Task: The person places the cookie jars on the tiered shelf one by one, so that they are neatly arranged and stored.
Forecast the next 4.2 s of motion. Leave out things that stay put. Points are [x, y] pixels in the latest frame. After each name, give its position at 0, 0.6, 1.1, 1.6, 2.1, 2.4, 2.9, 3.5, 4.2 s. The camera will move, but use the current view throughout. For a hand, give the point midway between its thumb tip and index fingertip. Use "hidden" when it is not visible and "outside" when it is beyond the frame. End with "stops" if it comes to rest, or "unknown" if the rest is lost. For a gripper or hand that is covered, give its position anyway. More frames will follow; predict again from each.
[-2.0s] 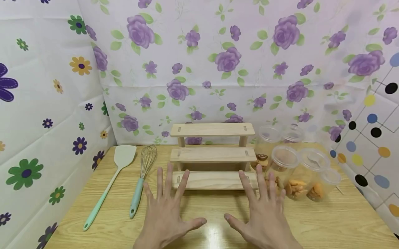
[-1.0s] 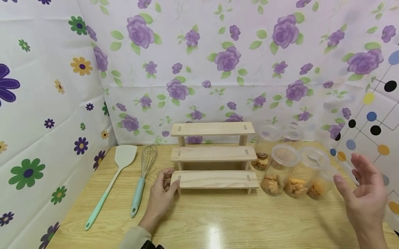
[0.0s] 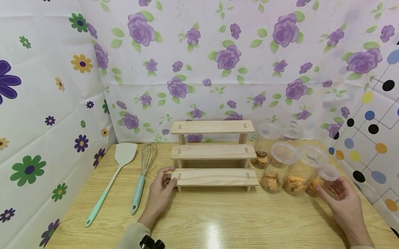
small clear cookie jar: [322, 181] [321, 181] [331, 172] [349, 140] [319, 118] [288, 110] [247, 110] [210, 108] [187, 109]
right hand: [315, 179] [313, 181] [321, 174] [338, 143] [311, 122] [282, 114] [241, 110] [206, 108] [185, 110]

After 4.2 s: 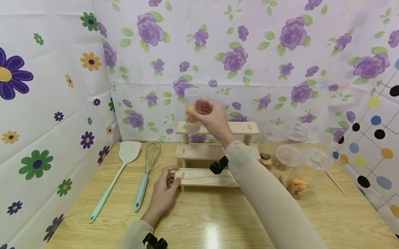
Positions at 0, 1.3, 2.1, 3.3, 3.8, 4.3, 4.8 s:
right hand: [190, 110] [198, 109] [242, 113] [333, 146] [321, 168] [309, 178] [303, 181]

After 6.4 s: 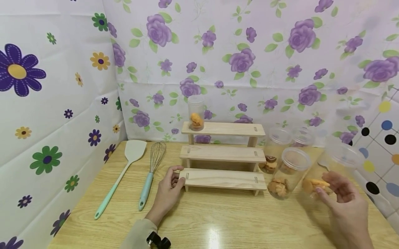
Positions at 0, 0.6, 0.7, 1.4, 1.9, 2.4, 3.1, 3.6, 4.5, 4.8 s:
tall clear jar of orange cookies: [329, 172] [350, 144] [350, 140] [310, 109] [270, 102] [241, 99] [224, 103] [222, 106] stops
right hand: [316, 180] [333, 157] [333, 151] [297, 122] [262, 114] [237, 110] [222, 109] [220, 114] [247, 107] [268, 111]

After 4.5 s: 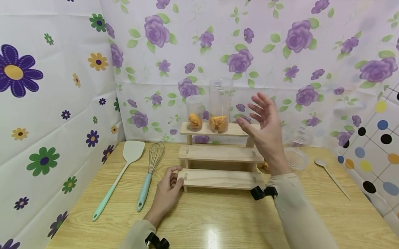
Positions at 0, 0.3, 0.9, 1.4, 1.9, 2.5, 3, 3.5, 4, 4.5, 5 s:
tall clear jar of brownish cookies: [289, 170] [289, 170] [289, 170] [289, 170] [289, 170] [286, 173] [285, 173] [289, 173] [291, 166] [290, 151] [282, 127]
right hand: [245, 107] [265, 111] [300, 133] [300, 152] [288, 169] [280, 178] [278, 179] [282, 177] [283, 178] [281, 161] [273, 134]

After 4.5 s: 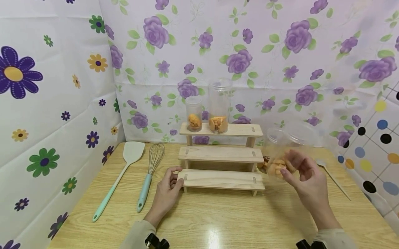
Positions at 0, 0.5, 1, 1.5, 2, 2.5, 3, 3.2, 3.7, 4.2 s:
tall clear jar of brownish cookies: [289, 151] [281, 127] [259, 107] [247, 106] stops
right hand: [281, 161] [273, 134] [254, 114] [244, 113] [242, 113] [244, 112] [258, 107] [267, 106] [295, 112] [318, 126]

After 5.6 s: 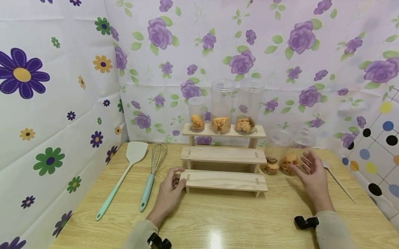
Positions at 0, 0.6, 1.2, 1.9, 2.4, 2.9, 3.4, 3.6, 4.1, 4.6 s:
wide clear jar of round cookies: [297, 152] [297, 152] [299, 152] [330, 131] [326, 124] [300, 124] [248, 121] [232, 123] [205, 126] [196, 134]
right hand: [296, 156] [292, 155] [294, 155] [318, 139] [313, 134] [289, 132] [243, 130] [228, 132] [205, 133] [196, 137]

